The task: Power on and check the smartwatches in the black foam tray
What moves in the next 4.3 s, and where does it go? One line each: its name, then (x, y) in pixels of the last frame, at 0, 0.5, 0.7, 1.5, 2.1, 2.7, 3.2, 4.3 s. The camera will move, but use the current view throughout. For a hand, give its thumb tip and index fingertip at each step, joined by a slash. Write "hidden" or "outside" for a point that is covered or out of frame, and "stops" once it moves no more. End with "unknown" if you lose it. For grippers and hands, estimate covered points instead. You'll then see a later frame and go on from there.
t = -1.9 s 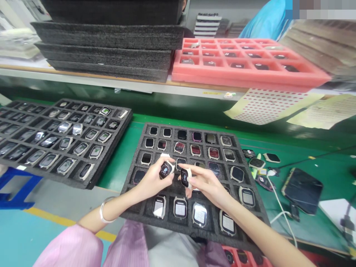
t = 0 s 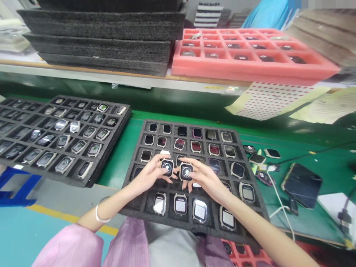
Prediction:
silver smartwatch: (186, 171) (185, 172) (185, 173) (181, 177) stops
left hand: (169, 167)/(171, 157) (168, 169)/(172, 159) (171, 173)/(171, 160) (167, 174)/(170, 164) (167, 177)/(170, 168) (169, 177)/(171, 166) (169, 177)/(171, 168) (166, 174)/(170, 163)
right hand: (187, 172)/(180, 159) (186, 172)/(179, 157) (184, 174)/(178, 158) (182, 178)/(173, 165) (181, 179)/(173, 166) (180, 181)/(172, 166) (179, 181)/(171, 167) (181, 178)/(173, 165)

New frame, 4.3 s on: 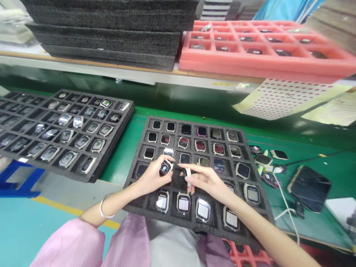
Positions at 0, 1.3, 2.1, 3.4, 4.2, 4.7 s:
right hand: (186, 178)/(177, 163) (191, 169)/(184, 155) (185, 177)/(178, 160) (184, 179)/(177, 164) stops

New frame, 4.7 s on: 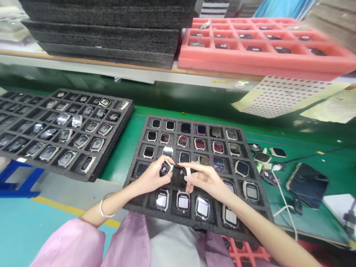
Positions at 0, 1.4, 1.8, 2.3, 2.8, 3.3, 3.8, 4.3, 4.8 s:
purple smartwatch: (141, 170) (141, 170) (141, 170) (141, 170) (141, 170) (141, 166) (142, 162) (156, 156) (155, 159)
silver smartwatch: (149, 151) (149, 151) (149, 151) (149, 151) (149, 151) (148, 151) (161, 137) (167, 148) (167, 152)
left hand: (170, 174)/(174, 164) (171, 166)/(175, 157) (169, 170)/(173, 158) (172, 169)/(170, 163) (173, 178)/(171, 161) (155, 171)/(148, 165) (147, 161)/(148, 163) (164, 157)/(164, 149) (162, 162)/(162, 150)
right hand: (185, 179)/(177, 164) (189, 168)/(183, 155) (185, 183)/(181, 156) (185, 180)/(179, 163) (190, 177)/(184, 167) (148, 151)/(148, 150) (156, 139)/(155, 140) (169, 148)/(162, 140) (168, 152)/(161, 144)

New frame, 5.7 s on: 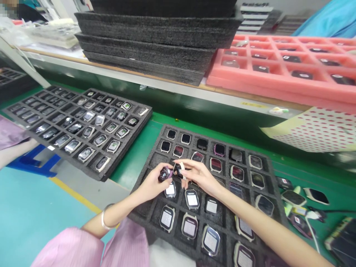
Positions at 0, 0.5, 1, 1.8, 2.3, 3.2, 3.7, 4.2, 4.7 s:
purple smartwatch: (165, 174) (165, 175) (165, 174) (164, 173) (163, 173) (164, 173) (162, 175) (152, 179) (150, 177)
silver smartwatch: (179, 170) (178, 170) (178, 169) (178, 169) (178, 170) (183, 168) (180, 167) (159, 161) (159, 162)
left hand: (169, 179)/(173, 168) (170, 179)/(173, 168) (170, 178)/(172, 166) (170, 178)/(172, 167) (168, 178)/(172, 168) (164, 171)/(169, 163) (164, 177)/(168, 165) (156, 176)/(158, 169) (158, 190)/(157, 166)
right hand: (181, 171)/(174, 160) (180, 172)/(174, 161) (179, 173)/(173, 161) (179, 172)/(173, 160) (179, 173)/(172, 162) (183, 166)/(177, 156) (179, 178)/(176, 155) (160, 171)/(156, 153) (198, 178)/(196, 173)

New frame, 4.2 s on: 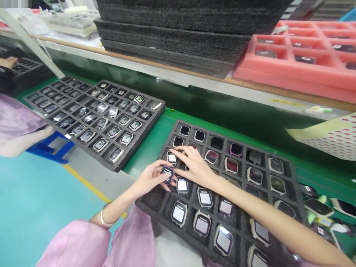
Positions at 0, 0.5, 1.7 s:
purple smartwatch: (167, 175) (165, 173) (182, 174)
left hand: (172, 173)/(173, 165) (172, 186)/(171, 163) (192, 181)/(190, 168)
right hand: (173, 167)/(170, 150) (213, 178)/(211, 173) (221, 183)/(209, 164)

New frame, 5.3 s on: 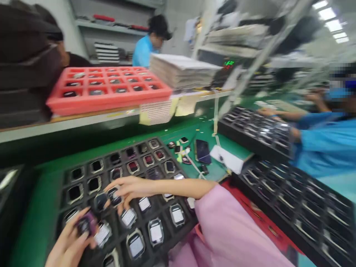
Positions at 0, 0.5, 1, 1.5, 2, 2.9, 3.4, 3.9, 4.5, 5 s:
purple smartwatch: (86, 224) (82, 221) (81, 222) (77, 227) (76, 228) (72, 228) (78, 230) (84, 232) (79, 230) (77, 230)
silver smartwatch: (101, 202) (101, 202) (101, 202) (101, 202) (101, 202) (97, 202) (109, 199) stops
left hand: (92, 223)/(90, 209) (82, 223)/(86, 203) (83, 223)/(86, 204) (80, 223)/(84, 208) (79, 219)/(84, 211) (83, 223)/(80, 211) unknown
right hand: (115, 200)/(103, 195) (108, 194)/(100, 182) (104, 199)/(99, 185) (114, 200)/(102, 189) (111, 197)/(104, 189) (86, 214)/(89, 209) (104, 201)/(97, 192) (107, 208)/(90, 196) (98, 202)/(87, 195) (95, 204)/(88, 198)

